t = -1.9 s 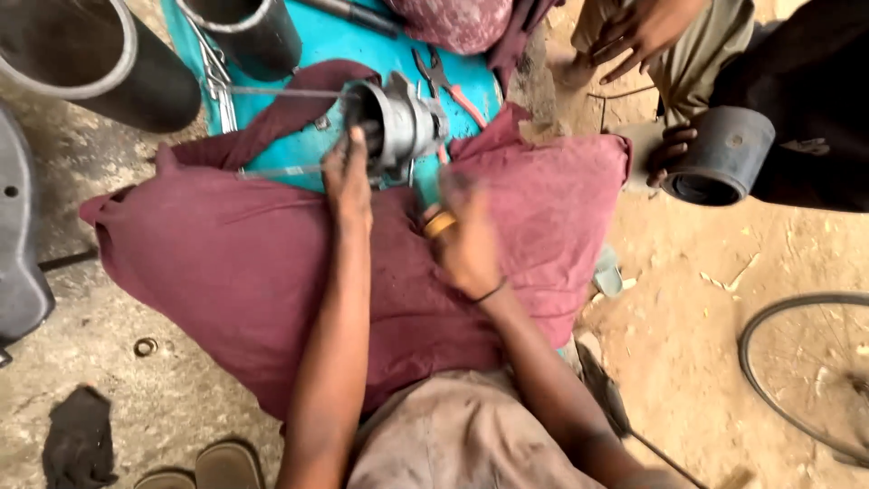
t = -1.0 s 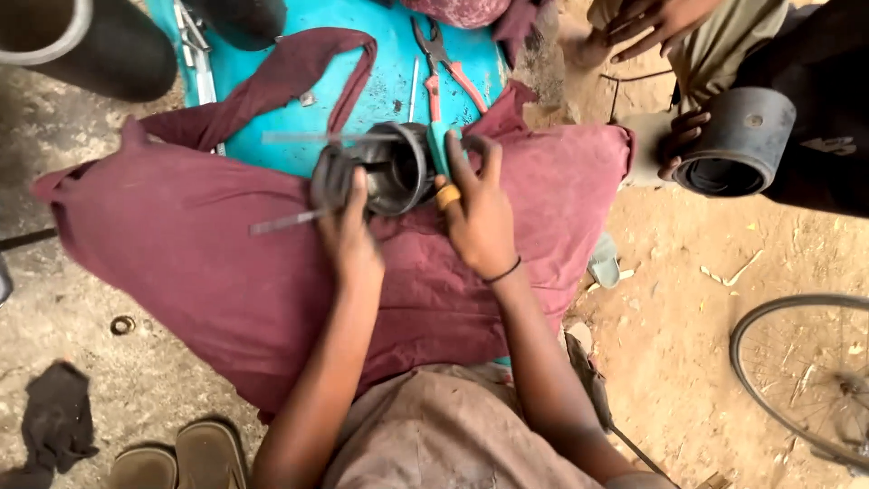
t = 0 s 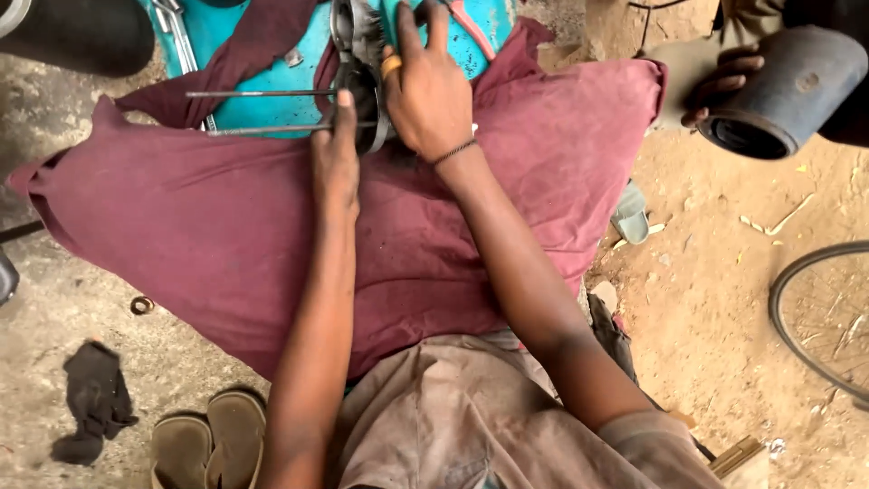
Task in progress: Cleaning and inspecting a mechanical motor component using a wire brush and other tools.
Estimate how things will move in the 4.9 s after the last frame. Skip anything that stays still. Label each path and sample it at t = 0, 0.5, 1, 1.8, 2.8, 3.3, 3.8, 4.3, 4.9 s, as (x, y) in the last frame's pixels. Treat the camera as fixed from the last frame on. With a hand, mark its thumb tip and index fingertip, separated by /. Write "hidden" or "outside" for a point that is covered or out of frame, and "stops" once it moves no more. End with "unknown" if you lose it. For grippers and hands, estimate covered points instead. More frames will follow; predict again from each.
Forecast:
silver motor housing with long bolts: (364, 88) (365, 93) (388, 108) (399, 112) (371, 88) (409, 98) (407, 119) (367, 143) (383, 139)
teal wire brush: (396, 24) (399, 70) (416, 168) (415, 190) (397, 73) (438, 154) (517, 160) (497, 165) (444, 166)
left hand: (334, 97)/(355, 117) (343, 108)/(362, 128) (346, 119)/(366, 120) (359, 115)/(375, 121) (349, 108)/(367, 107) (365, 110)/(369, 112) (418, 135)/(395, 109) (340, 100)/(331, 116) (363, 108)/(341, 118)
right hand: (392, 56)/(406, 3) (403, 123)/(421, 75) (424, 175)/(433, 123) (413, 195)/(418, 145) (399, 123)/(415, 76) (425, 178)/(449, 124) (551, 146)/(517, 134) (517, 166)/(510, 130) (443, 187)/(461, 136)

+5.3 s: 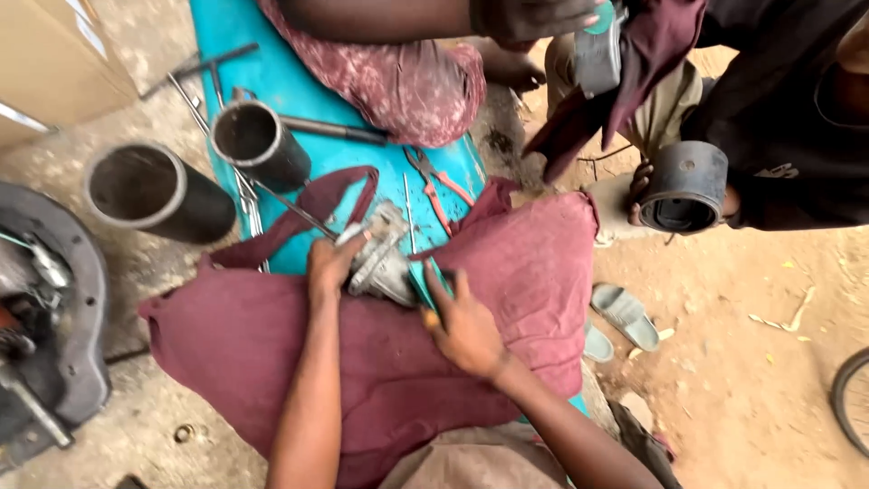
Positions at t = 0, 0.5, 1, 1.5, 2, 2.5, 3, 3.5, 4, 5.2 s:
silver motor housing with long bolts: (383, 264) (392, 276) (400, 230) (390, 235) (392, 246) (396, 240) (396, 265) (391, 229) stops
teal wire brush: (425, 285) (483, 303) (506, 291) (434, 224) (411, 221) (444, 189) (441, 222) (421, 219) (407, 236) (392, 253)
left hand: (368, 235)/(354, 249) (413, 249)/(367, 210) (404, 231)/(348, 206) (376, 218)/(355, 219) (379, 231)/(360, 230) (377, 234)/(356, 229) (375, 236)/(350, 226) (379, 224)/(357, 217) (367, 212)/(341, 205) (363, 204)/(352, 203)
right hand: (430, 303)/(435, 260) (487, 308)/(493, 273) (508, 293)/(506, 262) (434, 240)/(454, 200) (401, 226)/(422, 197) (446, 205)/(452, 191) (431, 218)/(422, 201) (408, 226)/(426, 200) (405, 246)/(423, 207) (381, 258)/(406, 226)

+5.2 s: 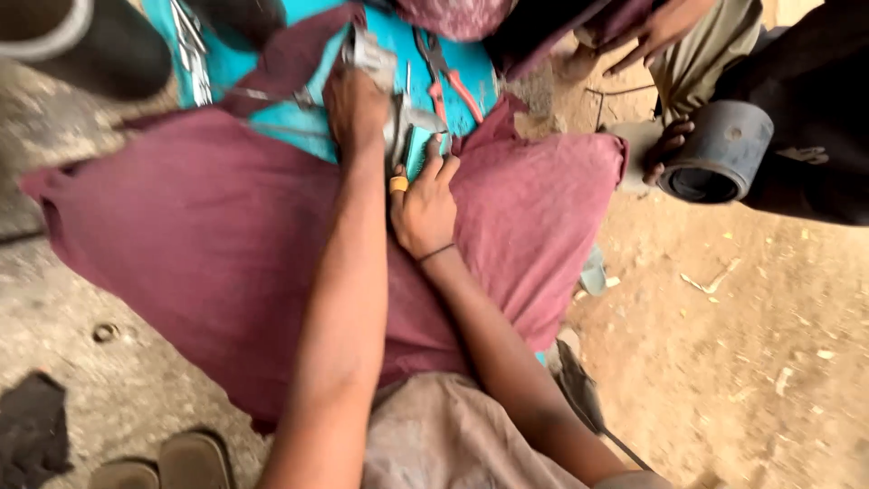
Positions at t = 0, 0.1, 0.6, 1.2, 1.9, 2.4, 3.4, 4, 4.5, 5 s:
silver motor housing with long bolts: (396, 120) (395, 122) (400, 126) (392, 119) (399, 123) (391, 139) (427, 127) (459, 117) (467, 116) (448, 124)
teal wire brush: (417, 156) (441, 161) (504, 135) (426, 139) (442, 123) (442, 162) (464, 160) (519, 133) (476, 112) (482, 116)
left hand: (375, 79)/(359, 74) (373, 82)/(362, 78) (371, 71)/(356, 69) (370, 74)/(354, 77) (384, 92)/(341, 72) (376, 116)/(344, 97) unknown
right hand: (402, 160)/(440, 125) (438, 157)/(470, 130) (490, 118)/(512, 113) (436, 137)/(473, 115) (443, 130)/(481, 93) (460, 141)/(472, 128) (477, 146)/(486, 127) (526, 127)/(534, 113) (473, 122)/(491, 104) (494, 99)/(505, 85)

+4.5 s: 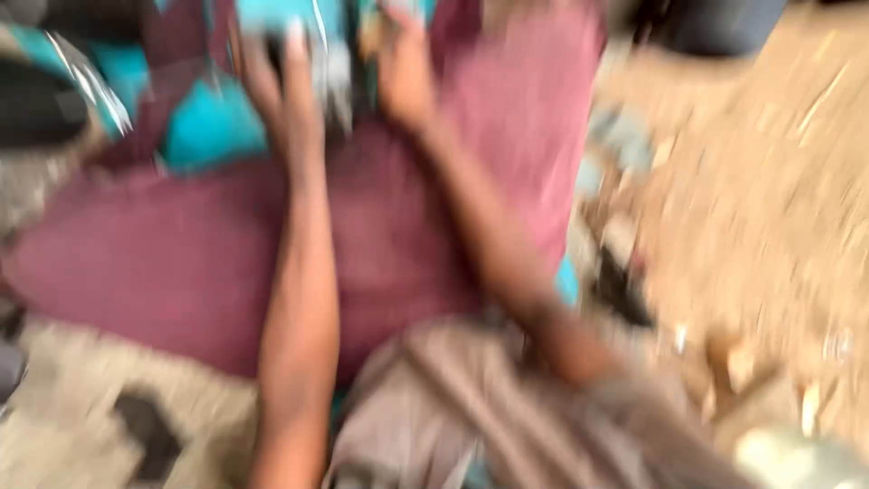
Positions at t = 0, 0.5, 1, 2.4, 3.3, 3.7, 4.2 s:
silver motor housing with long bolts: (330, 68) (317, 85) (313, 80) (281, 78) (266, 54) (265, 56) (258, 38)
teal wire brush: (368, 41) (376, 44) (351, 29) (374, 27) (359, 81) (375, 88) (351, 25)
left hand: (288, 50)/(271, 31) (282, 29)/(273, 37) (279, 28)/(260, 25) outside outside outside outside
right hand: (369, 54)/(382, 24) (378, 19)/outside (355, 26)/outside (363, 50)/outside (356, 61)/(365, 24) (384, 71)/(374, 60) (358, 25)/(366, 2)

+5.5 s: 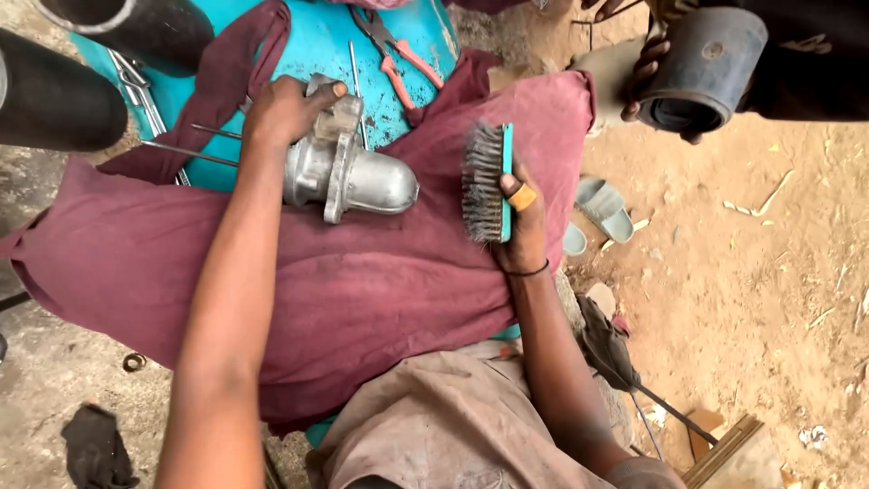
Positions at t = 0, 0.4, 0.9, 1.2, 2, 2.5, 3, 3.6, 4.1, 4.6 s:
silver motor housing with long bolts: (339, 170) (356, 167) (335, 180) (323, 183) (281, 162) (313, 151) (325, 157) (275, 166) (281, 117) (295, 159)
teal wire brush: (489, 183) (473, 185) (483, 216) (508, 229) (352, 143) hidden hidden (279, 178) (321, 154) (358, 214)
left hand: (348, 92)/(309, 101) (391, 184)/(341, 126) (320, 149)/(307, 138) (249, 138)/(272, 139) (335, 179)/(228, 80) (331, 150)/(265, 98) (350, 168)/(290, 110) (301, 129)/(240, 88) (307, 141)/(230, 94) (303, 134)/(241, 86)
right hand: (506, 179)/(492, 142) (486, 184)/(490, 138) (488, 212)/(509, 159) (513, 229)/(527, 168) (344, 151)/(341, 36) unknown

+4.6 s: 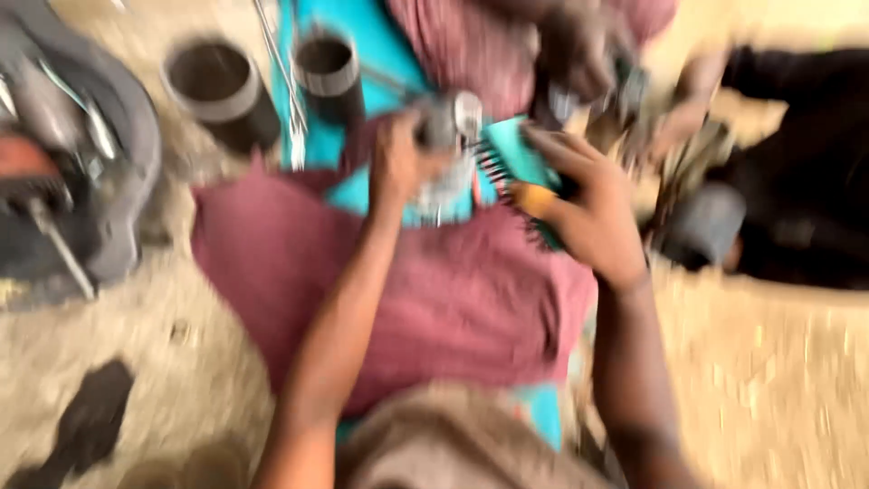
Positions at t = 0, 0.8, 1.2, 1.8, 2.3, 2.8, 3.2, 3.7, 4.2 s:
silver motor housing with long bolts: (447, 156) (470, 178) (473, 173) (468, 150) (475, 166) (473, 159) (475, 169) (478, 152) (477, 156)
teal wire brush: (519, 174) (524, 151) (529, 85) (506, 133) (524, 125) (587, 188) (517, 98) (592, 36) (575, 84)
left hand: (462, 141)/(438, 100) (486, 165)/(465, 122) (484, 183)/(467, 129) (483, 169)/(472, 111) (485, 178)/(473, 114) (486, 160)/(470, 107) (487, 166)/(478, 111) (482, 148)/(470, 104) (477, 160)/(470, 106)
right hand: (519, 210)/(514, 137) (519, 198)/(536, 128) (520, 127)/(544, 41) (485, 184)/(506, 96) (509, 159)/(538, 80) (582, 190)/(619, 133) (521, 129)/(565, 70) (561, 87)/outside (544, 119)/(596, 33)

